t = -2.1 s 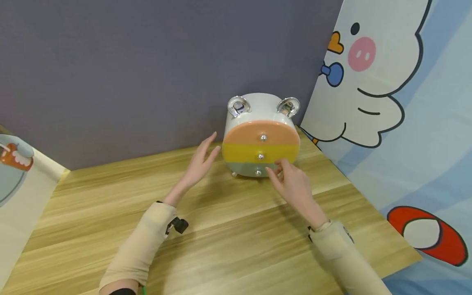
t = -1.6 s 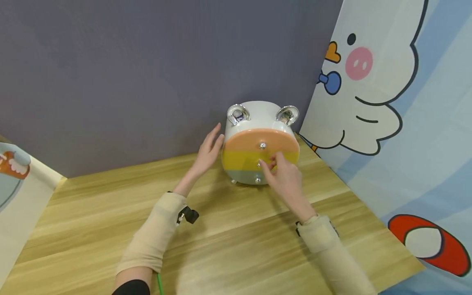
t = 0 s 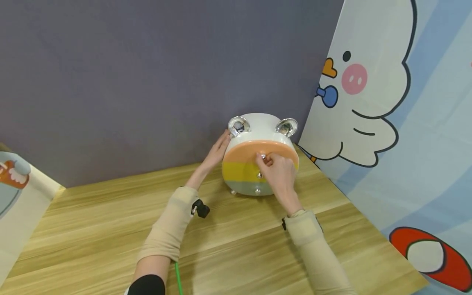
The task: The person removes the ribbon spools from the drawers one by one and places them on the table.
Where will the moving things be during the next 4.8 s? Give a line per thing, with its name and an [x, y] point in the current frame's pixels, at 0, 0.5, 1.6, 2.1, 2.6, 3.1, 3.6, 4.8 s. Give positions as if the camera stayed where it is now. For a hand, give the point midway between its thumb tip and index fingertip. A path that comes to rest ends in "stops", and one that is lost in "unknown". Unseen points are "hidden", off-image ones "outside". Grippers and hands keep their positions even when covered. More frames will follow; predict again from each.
orange drawer: [261, 153] [261, 156] [264, 167] [264, 172] stops
right hand: [263, 162] [266, 167] [271, 185] [271, 192] [271, 194] [271, 196] [286, 159] [265, 161]

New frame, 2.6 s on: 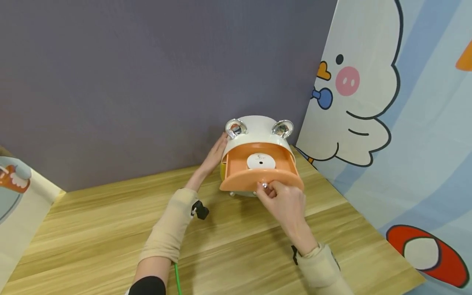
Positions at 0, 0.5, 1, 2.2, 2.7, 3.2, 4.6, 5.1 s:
white ribbon spool: [261, 162] [261, 162] [261, 162] [260, 163] [261, 164] [265, 161] [297, 160] [315, 169]
right hand: [268, 194] [267, 195] [281, 159] [262, 161] [264, 161] [270, 159] [303, 159] [320, 172]

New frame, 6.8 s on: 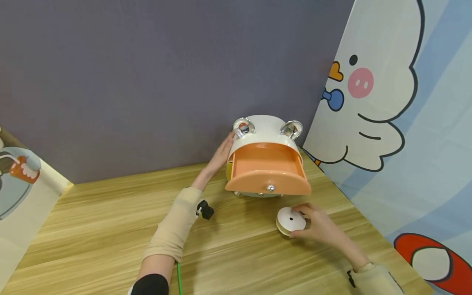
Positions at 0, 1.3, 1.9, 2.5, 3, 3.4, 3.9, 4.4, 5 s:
orange drawer: [268, 175] [268, 175] [268, 175] [267, 175] [267, 169] [266, 166] [265, 162] [265, 157] [265, 156]
right hand: [294, 226] [289, 228] [277, 202] [274, 193] [273, 184] [273, 177] [271, 170] [270, 165] [270, 163]

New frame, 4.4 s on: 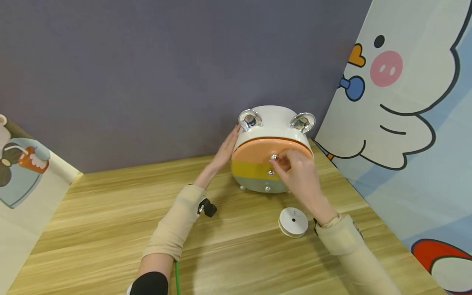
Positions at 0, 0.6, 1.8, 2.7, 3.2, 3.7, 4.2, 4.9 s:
yellow drawer: [270, 171] [270, 171] [270, 171] [270, 171] [268, 172] [269, 173] [270, 179] [273, 189]
right hand: [277, 161] [277, 159] [277, 165] [271, 177] [270, 173] [271, 174] [272, 184] [273, 201]

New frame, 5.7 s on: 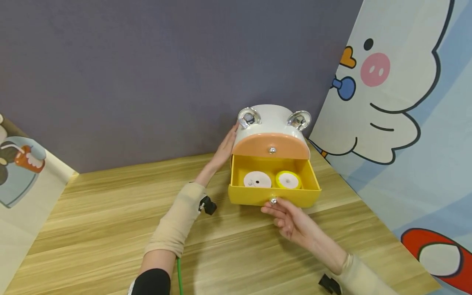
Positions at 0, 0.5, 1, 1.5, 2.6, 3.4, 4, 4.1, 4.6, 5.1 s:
white ribbon spool: [257, 181] [257, 181] [257, 181] [257, 181] [252, 179] [260, 171] [296, 197] [306, 201] [344, 209] [335, 216]
right hand: [274, 203] [269, 212] [261, 180] [262, 178] [257, 181] [270, 172] [306, 200] [315, 204] [352, 212] [342, 219]

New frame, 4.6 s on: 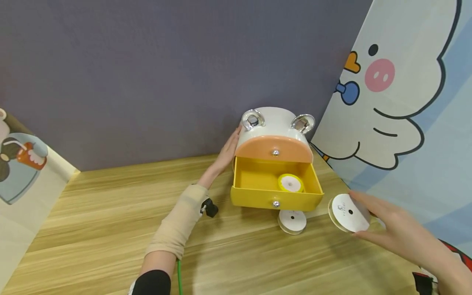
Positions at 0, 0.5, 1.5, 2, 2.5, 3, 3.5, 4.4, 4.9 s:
white ribbon spool: [349, 213] [338, 220] [330, 226] stops
yellow ribbon spool: [291, 184] [291, 184] [291, 184] [291, 184] [291, 184] [291, 184] [290, 183] [287, 182] [296, 175]
right hand: [355, 217] [344, 224] [334, 229] [340, 206] [304, 173] [292, 182] [295, 187] [288, 185] [296, 178]

